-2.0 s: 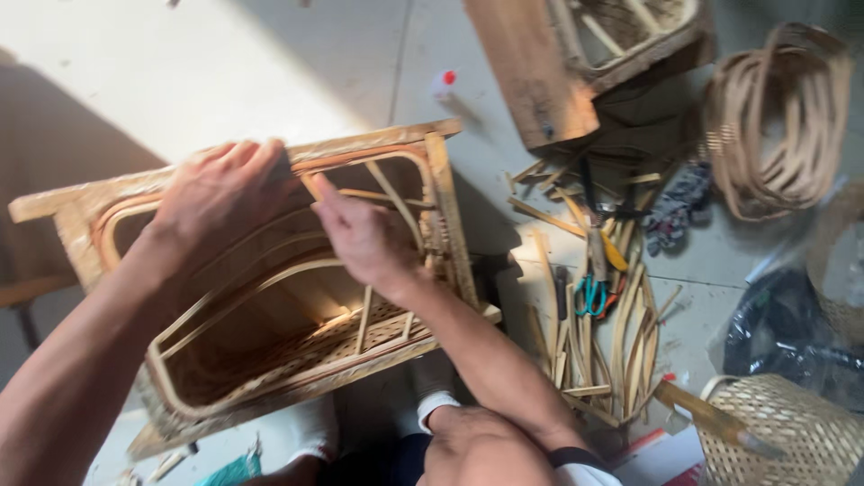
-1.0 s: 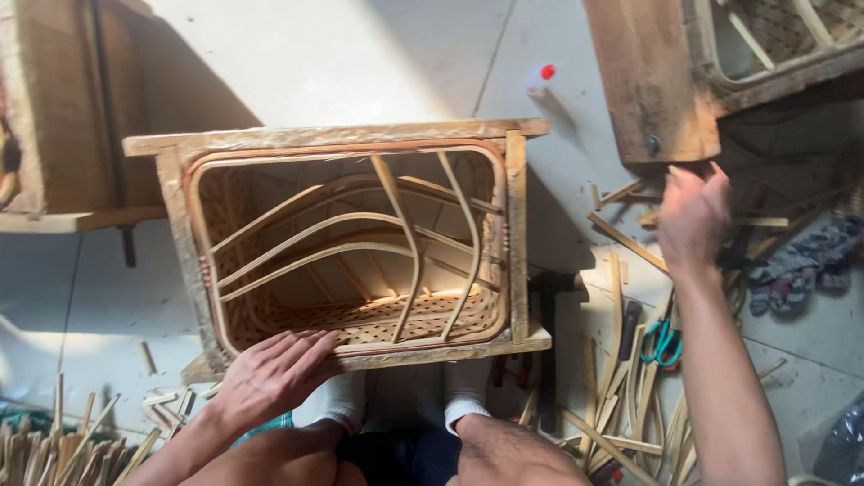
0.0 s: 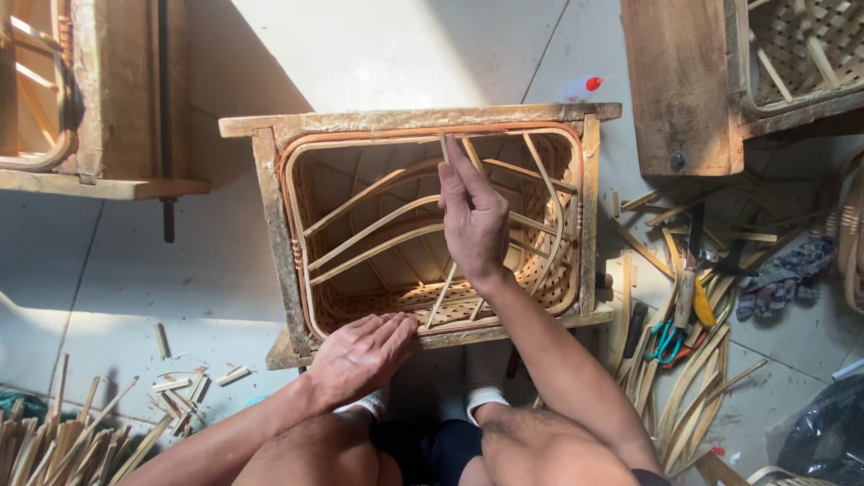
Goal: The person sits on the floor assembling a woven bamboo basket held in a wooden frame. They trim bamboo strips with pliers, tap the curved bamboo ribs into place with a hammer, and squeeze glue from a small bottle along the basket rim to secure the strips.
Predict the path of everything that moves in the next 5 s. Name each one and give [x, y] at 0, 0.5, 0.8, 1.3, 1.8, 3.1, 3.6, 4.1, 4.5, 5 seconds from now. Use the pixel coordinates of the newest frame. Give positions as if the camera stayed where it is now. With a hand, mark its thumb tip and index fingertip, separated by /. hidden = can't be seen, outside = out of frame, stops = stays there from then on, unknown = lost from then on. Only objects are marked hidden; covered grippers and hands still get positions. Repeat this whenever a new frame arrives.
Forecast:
red-handled pliers: hidden hidden hidden hidden hidden [606, 389] [545, 219] [540, 199] [541, 200] [690, 251]
left hand: [405, 354]/[409, 321] [391, 157]/[420, 118] [383, 159]/[423, 122] [392, 155]/[433, 122] [382, 168]/[402, 126] [392, 123]/[373, 139] [402, 124]/[382, 138] [406, 122]/[386, 139] [401, 120]/[386, 134] [355, 312]/[342, 273]
right hand: [445, 174]/[451, 140] [427, 175]/[429, 144] [422, 175]/[424, 146] [417, 179]/[417, 152] [475, 225]/[490, 184] [511, 422]/[516, 393] [497, 479]/[501, 445] [555, 220]/[539, 225] [552, 219]/[537, 227] [662, 276]/[662, 275]

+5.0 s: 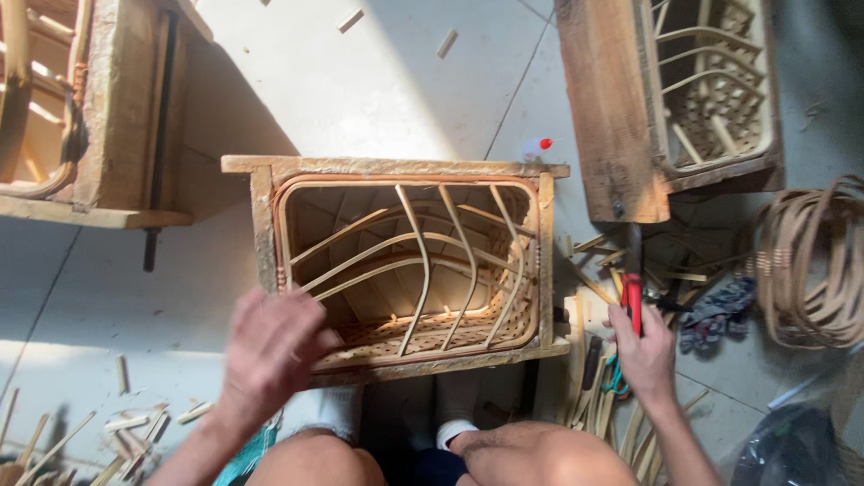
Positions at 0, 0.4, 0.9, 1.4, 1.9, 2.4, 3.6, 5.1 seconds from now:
red-handled pliers: [632, 286] [577, 355] [566, 363] stops
hammer: hidden [528, 385] [527, 393] [579, 390] [540, 378] [455, 387] [522, 209] [405, 180]
left hand: [331, 340]/[321, 302] [316, 389]/[359, 359] [322, 400]/[358, 358] [319, 402]/[352, 359] [337, 428]/[355, 363] [294, 346]/[267, 297] [330, 139]/[323, 142] [255, 104]/[276, 140]
right hand: [611, 309]/[612, 310] [556, 365]/[569, 366] [525, 339]/[547, 323] [572, 405]/[575, 385] [539, 395]/[547, 365] [467, 404]/[451, 362] [515, 232]/[506, 227] [409, 200]/[402, 164]

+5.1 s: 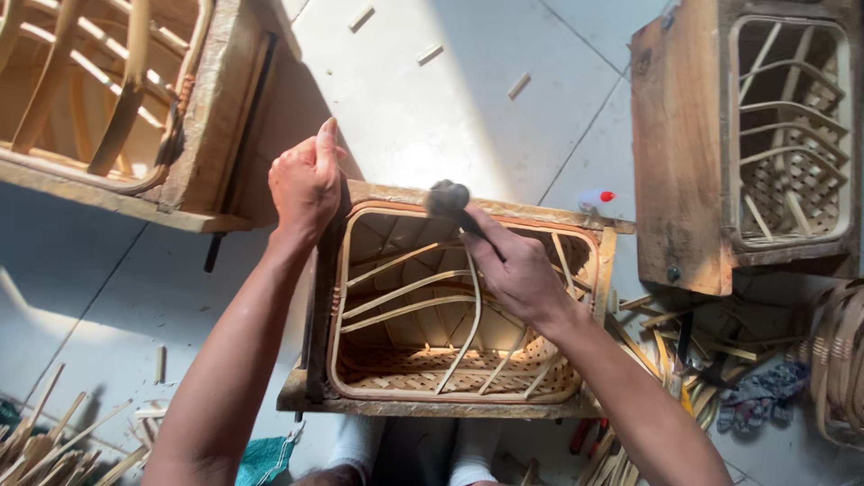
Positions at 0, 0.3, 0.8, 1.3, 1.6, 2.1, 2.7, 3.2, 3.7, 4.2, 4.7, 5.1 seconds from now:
woven basket in wooden frame: [462, 300] [455, 301] [458, 301] [457, 302] [465, 314] [444, 305] [463, 303] stops
hammer: [466, 219] [500, 230] [381, 216] [400, 197] [612, 247] [619, 245] [646, 301] [588, 431] [592, 424] [518, 440] [555, 467] [529, 422]
left hand: [333, 126]/[343, 160] [320, 123]/[339, 158] [299, 122]/[338, 159] [294, 109]/[342, 152] [360, 145]/[352, 158] [422, 163]/[396, 173] [338, 403]/[377, 381] [330, 405]/[381, 384] [341, 405]/[379, 383] [356, 399]/[360, 370] [317, 345]/[299, 302] [298, 332]/[303, 307]
right hand: [468, 239]/[465, 202] [503, 248]/[503, 214] [396, 231]/[385, 192] [415, 217]/[409, 183] [589, 258]/[584, 254] [602, 258]/[597, 240] [623, 314]/[608, 304] [574, 445]/[581, 422] [580, 444]/[594, 413] [525, 460]/[529, 419] [528, 459]/[545, 442] [522, 428]/[536, 413]

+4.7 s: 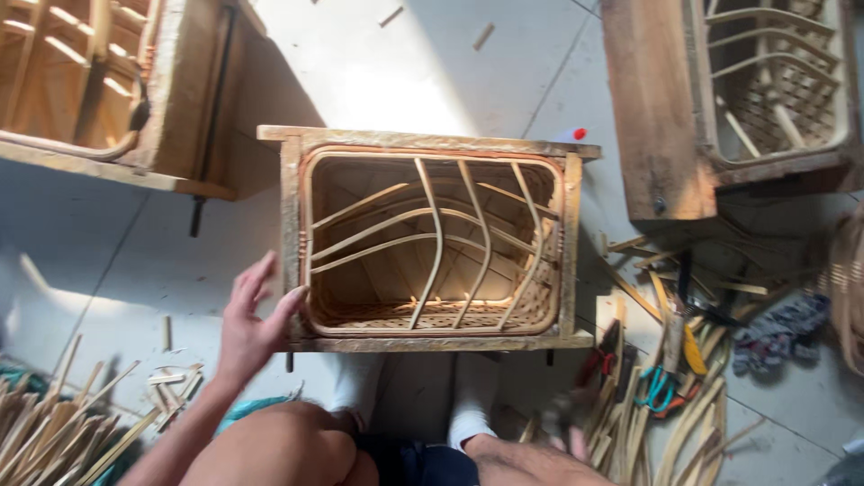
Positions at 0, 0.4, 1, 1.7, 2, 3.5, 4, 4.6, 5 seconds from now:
hammer: [563, 421] [534, 378] [534, 392] stops
flat bamboo strip: hidden hidden hidden [634, 256] [685, 308] hidden hidden hidden hidden
left hand: [302, 300]/[282, 261] [288, 294]/[294, 273] [324, 358]/[336, 312] [320, 345]/[323, 316] [352, 361]/[353, 330] unknown
right hand: [538, 417]/[555, 401] [529, 387]/[542, 371] [596, 378]/[607, 360] [609, 245]/[610, 235] [696, 273]/[696, 263] [697, 220]/[700, 220] [739, 276]/[740, 270] [629, 260]/[625, 250] [682, 249]/[698, 239]

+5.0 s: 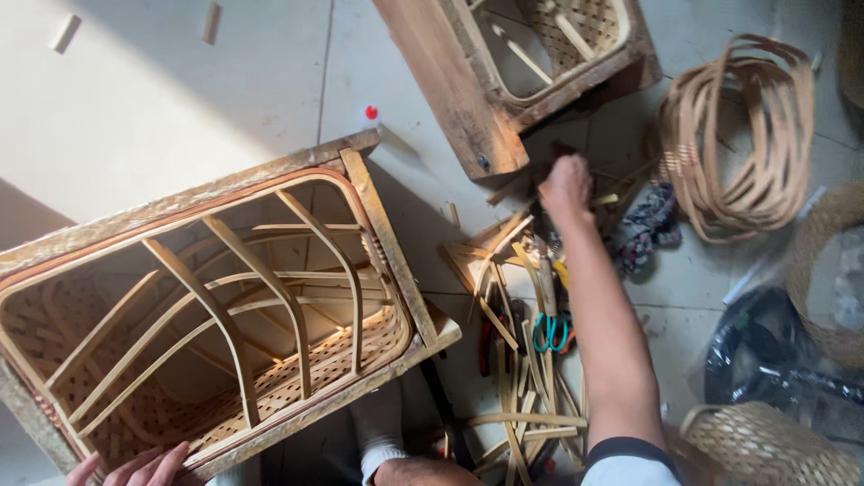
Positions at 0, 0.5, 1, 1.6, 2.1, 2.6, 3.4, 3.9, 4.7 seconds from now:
hammer: [437, 392] [437, 392] [437, 392] [437, 392] [437, 392] hidden hidden hidden [440, 365]
wide brown bamboo rib: hidden hidden hidden [529, 231] [557, 256] [198, 338] [224, 337] [205, 354] [169, 345]
left hand: [195, 470]/[190, 428] [195, 480]/[187, 440] [207, 463]/[191, 430] [198, 470]/[185, 437] [211, 474]/[187, 435] [227, 462]/[204, 432] [112, 268]/[117, 221] [95, 274]/[122, 231] outside/[215, 444]
right hand: [540, 182]/[550, 167] [545, 153]/[548, 136] [546, 170]/[548, 129] [509, 221]/[518, 231] [541, 247]/[551, 229] [181, 278]/[170, 230] [174, 283]/[171, 244] [129, 290]/[122, 254] [434, 380]/[452, 356]

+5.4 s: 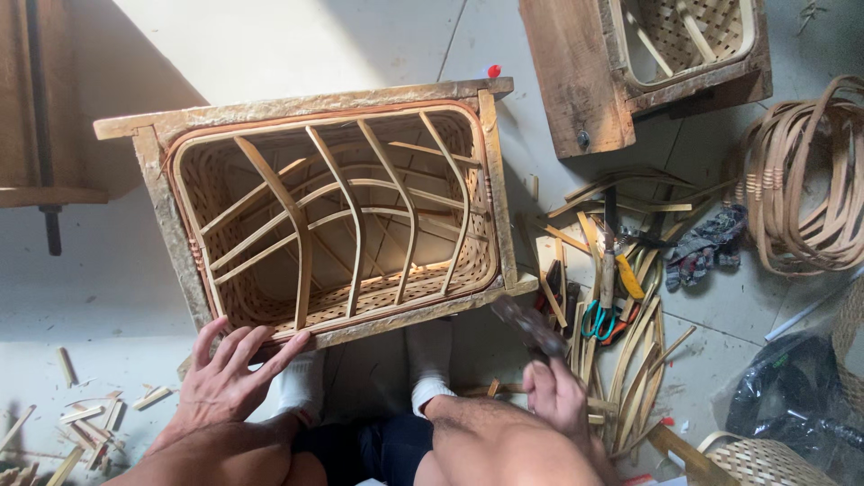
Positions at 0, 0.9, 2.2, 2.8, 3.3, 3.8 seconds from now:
woven basket in wooden frame: [335, 223] [344, 232] [343, 127] [360, 137] [350, 133] [350, 133]
hammer: [540, 335] [433, 108] [526, 86] [510, 255] [512, 77] outside
left hand: [300, 411]/[307, 328] [227, 309]/[202, 270] [265, 202]/[208, 159] [264, 122]/[227, 67] [279, 255]/[256, 214] [292, 256]/[272, 221]
right hand: [538, 361]/[528, 346] [447, 134]/[446, 103] [523, 109]/[535, 113] [501, 273]/[500, 264] [512, 104]/[506, 115] outside

